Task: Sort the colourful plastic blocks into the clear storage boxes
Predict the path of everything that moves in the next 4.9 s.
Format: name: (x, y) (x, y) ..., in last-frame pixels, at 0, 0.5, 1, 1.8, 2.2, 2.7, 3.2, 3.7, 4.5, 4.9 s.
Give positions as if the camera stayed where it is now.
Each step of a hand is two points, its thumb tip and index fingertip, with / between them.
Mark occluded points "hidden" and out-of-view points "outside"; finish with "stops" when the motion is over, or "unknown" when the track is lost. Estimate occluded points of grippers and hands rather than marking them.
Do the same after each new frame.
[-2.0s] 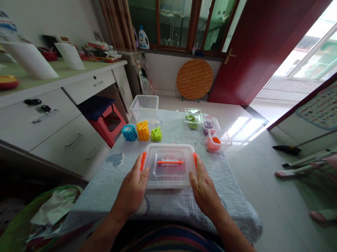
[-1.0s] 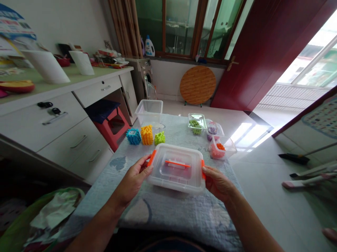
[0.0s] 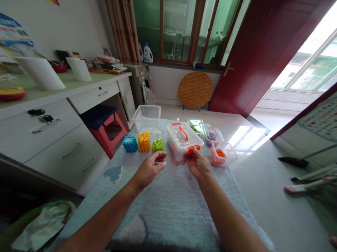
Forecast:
clear lidded box with orange handle and latches: (183, 141) (180, 134) (177, 128) (177, 126) stops
large open clear storage box: (147, 119) (147, 119) (147, 119) (147, 119) (147, 119) (147, 119) (147, 119) (148, 117) (155, 109) (170, 146)
left hand: (167, 162)/(168, 155) (173, 168)/(174, 163) (174, 164)/(175, 159) (172, 134)/(169, 126) (170, 136)/(168, 127) (159, 125)/(160, 119) (148, 126)/(151, 120) (149, 123)/(150, 123) (144, 124)/(148, 124) (149, 167)/(157, 166)
right hand: (192, 146)/(193, 149) (182, 145)/(184, 142) (177, 137)/(180, 134) (187, 138)/(191, 131) (190, 137)/(191, 131) (175, 121)/(177, 121) (180, 118)/(179, 118) (181, 123)/(182, 118) (187, 159)/(185, 157) (189, 156)/(186, 157)

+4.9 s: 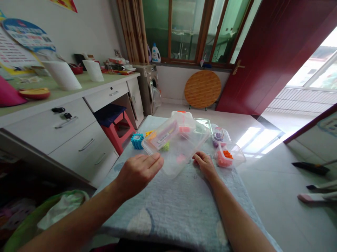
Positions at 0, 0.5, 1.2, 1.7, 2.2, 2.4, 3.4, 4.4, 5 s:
large open clear storage box: (176, 145) (184, 177) (181, 176) (170, 178) (169, 177) (169, 176) (167, 176) (170, 182) (168, 182)
bunch of lime green plastic blocks: (165, 145) (165, 145) (165, 145) (165, 145) (165, 145) (165, 145) (164, 143) (166, 179) (161, 182)
left hand: (156, 164)/(163, 163) (154, 183)/(163, 184) (149, 166)/(153, 162) (147, 150)/(154, 150) (147, 152)/(157, 153) (146, 152)/(157, 153) (146, 152)/(156, 152) (152, 152)/(164, 155) (148, 152)/(154, 151)
right hand: (194, 155)/(192, 157) (200, 153)/(197, 155) (199, 158)/(194, 161) (190, 167)/(186, 163) (171, 149)/(166, 135) (166, 150)/(162, 133) (166, 146)/(163, 137) (169, 187)/(163, 176) (171, 183)/(167, 174)

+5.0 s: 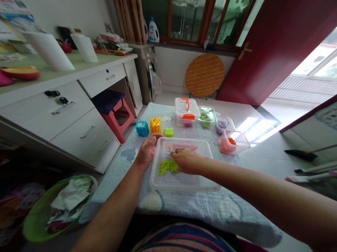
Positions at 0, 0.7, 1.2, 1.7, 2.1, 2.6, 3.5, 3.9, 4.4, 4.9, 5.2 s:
large open clear storage box: (183, 165) (192, 165) stops
left hand: (156, 138)/(161, 137) (162, 138)/(165, 138) (163, 137)/(166, 138) (164, 138)/(167, 138) (166, 138)/(169, 137) (170, 137)/(172, 137) (158, 137)/(159, 135) (162, 140)/(164, 140) (163, 140)/(164, 140) (153, 144)/(155, 145) (153, 146)/(155, 146)

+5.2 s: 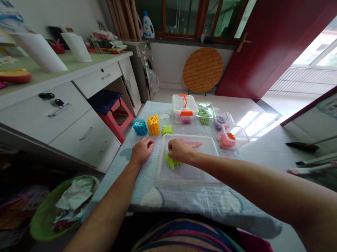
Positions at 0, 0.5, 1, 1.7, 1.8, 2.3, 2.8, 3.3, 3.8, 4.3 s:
right hand: (173, 152)/(170, 152) (179, 153)/(177, 152) (186, 157)/(181, 152) (183, 157)/(175, 157) (187, 156)/(177, 156) (190, 158)/(184, 159) (179, 160)/(171, 160) (172, 160)/(172, 161) (177, 160)/(174, 162) (188, 161)/(188, 162)

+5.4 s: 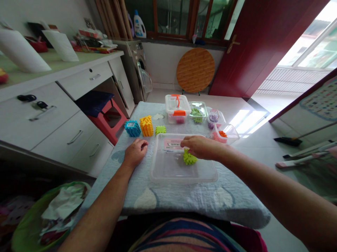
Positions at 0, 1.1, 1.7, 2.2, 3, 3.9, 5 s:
small stack of lime green plastic blocks: (161, 130) hidden (165, 129) (187, 162) (180, 170) (195, 171) (194, 170)
left hand: (146, 147)/(148, 146) (167, 135)/(170, 129) (164, 132)/(167, 129) (182, 170)/(191, 161) (183, 170)/(191, 160) (192, 170)/(200, 165) (144, 132)/(153, 110)
right hand: (189, 151)/(182, 151) (210, 163)/(208, 164) (207, 155)/(204, 156) stops

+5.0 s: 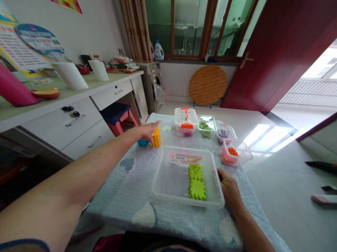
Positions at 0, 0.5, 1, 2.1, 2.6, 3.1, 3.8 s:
bunch of yellow plastic blocks: (155, 132) (156, 132) (156, 132) (182, 176) (183, 174) (179, 176) hidden
left hand: (152, 143)/(162, 122) (153, 141)/(163, 123) (152, 139)/(161, 122) (177, 179)/(186, 168) (177, 185)/(186, 168) (189, 177)/(192, 169) unknown

